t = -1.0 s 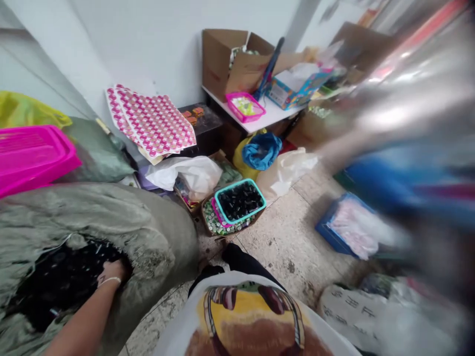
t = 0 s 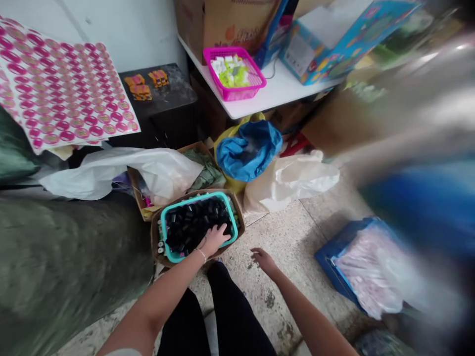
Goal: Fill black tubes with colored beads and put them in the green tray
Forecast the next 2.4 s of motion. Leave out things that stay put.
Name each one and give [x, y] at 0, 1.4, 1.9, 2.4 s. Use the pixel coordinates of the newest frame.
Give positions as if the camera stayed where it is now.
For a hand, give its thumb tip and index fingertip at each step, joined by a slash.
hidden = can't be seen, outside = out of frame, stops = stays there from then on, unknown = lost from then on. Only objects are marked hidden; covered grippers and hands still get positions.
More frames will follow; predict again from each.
left hand: [221, 239]/[229, 238] [191, 251]/[187, 240] [179, 268]/[180, 263] unknown
right hand: [254, 255]/[252, 251] [235, 234]/[232, 233] [214, 269]/[214, 269] [266, 281]/[264, 283]

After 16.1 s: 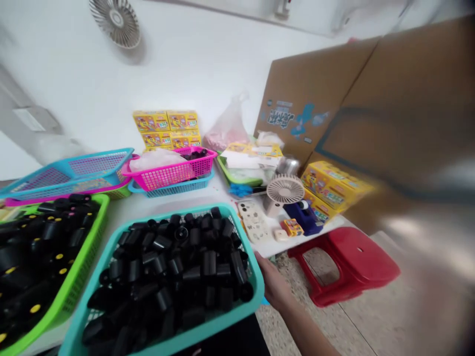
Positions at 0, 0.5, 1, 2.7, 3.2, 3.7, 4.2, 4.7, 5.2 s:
teal basket of black tubes: [171, 277] [175, 282] [179, 270] outside outside outside outside stops
right hand: [256, 254]/[249, 255] [253, 254]/[249, 255] [253, 254]/[249, 252] outside [262, 331]/[256, 319] outside outside [258, 345]/[247, 351] outside/[239, 332]

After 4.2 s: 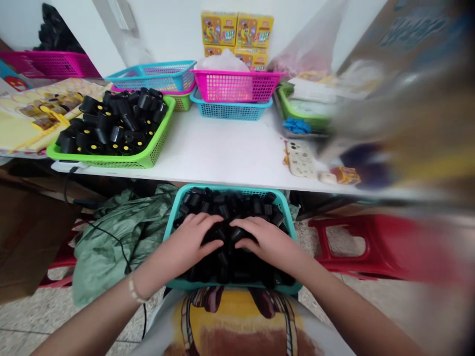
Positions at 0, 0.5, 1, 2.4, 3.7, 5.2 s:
black plastic tube: hidden hidden [273, 213] [258, 223] [217, 158] [217, 158]
black plastic tube: hidden hidden hidden hidden [278, 208] [254, 162]
left hand: [216, 242]/[219, 223] [214, 213]/[223, 204] [236, 215]/[226, 209] [247, 224]/[242, 213] [253, 227]/[256, 214] [218, 197]/[220, 192]
right hand: [239, 242]/[230, 224] [288, 212]/[273, 217] [268, 219]/[270, 207] [255, 230]/[253, 208] [275, 211]/[275, 196] [250, 176]/[247, 168]

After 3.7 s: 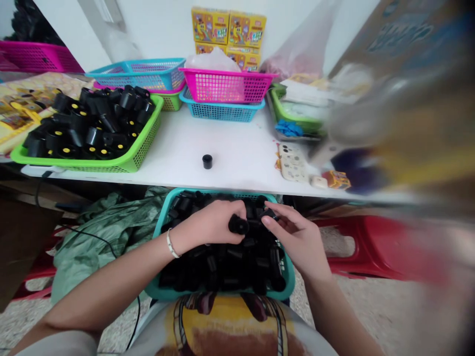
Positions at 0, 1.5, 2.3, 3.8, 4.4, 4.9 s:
black plastic tube: [267, 218] [244, 167] stops
black plastic tube: hidden hidden [229, 215] [256, 171] stops
black plastic tube: hidden hidden hidden [230, 254] [230, 237] [226, 238]
black plastic tube: hidden hidden hidden [178, 228] [195, 229] [205, 232]
black plastic tube: hidden hidden hidden [180, 252] [198, 256] [207, 262]
left hand: [242, 236]/[245, 223] [205, 205]/[208, 199] [213, 219]/[213, 200] [177, 237]/[178, 221] [192, 234]/[199, 237] [200, 237]/[205, 239]
right hand: [264, 220]/[265, 204] [241, 181]/[237, 173] [227, 224]/[223, 205] [229, 261]/[223, 247] [221, 254]/[232, 243] [227, 247]/[219, 227]

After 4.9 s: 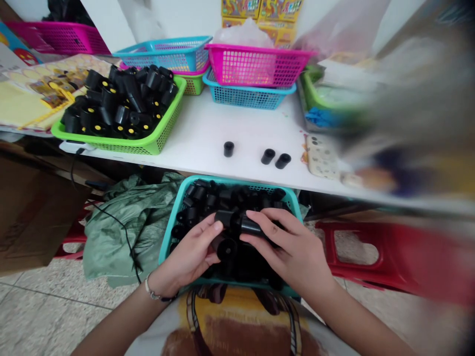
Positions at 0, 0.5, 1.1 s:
black plastic tube: [251, 226] [250, 228] [249, 162]
black plastic tube: [226, 248] [221, 250] [211, 221]
left hand: [220, 223]/[224, 226] [227, 228]/[233, 225] [200, 218]/[209, 206]
right hand: [251, 236]/[244, 215] [247, 240]/[241, 216] [254, 163]/[245, 148]

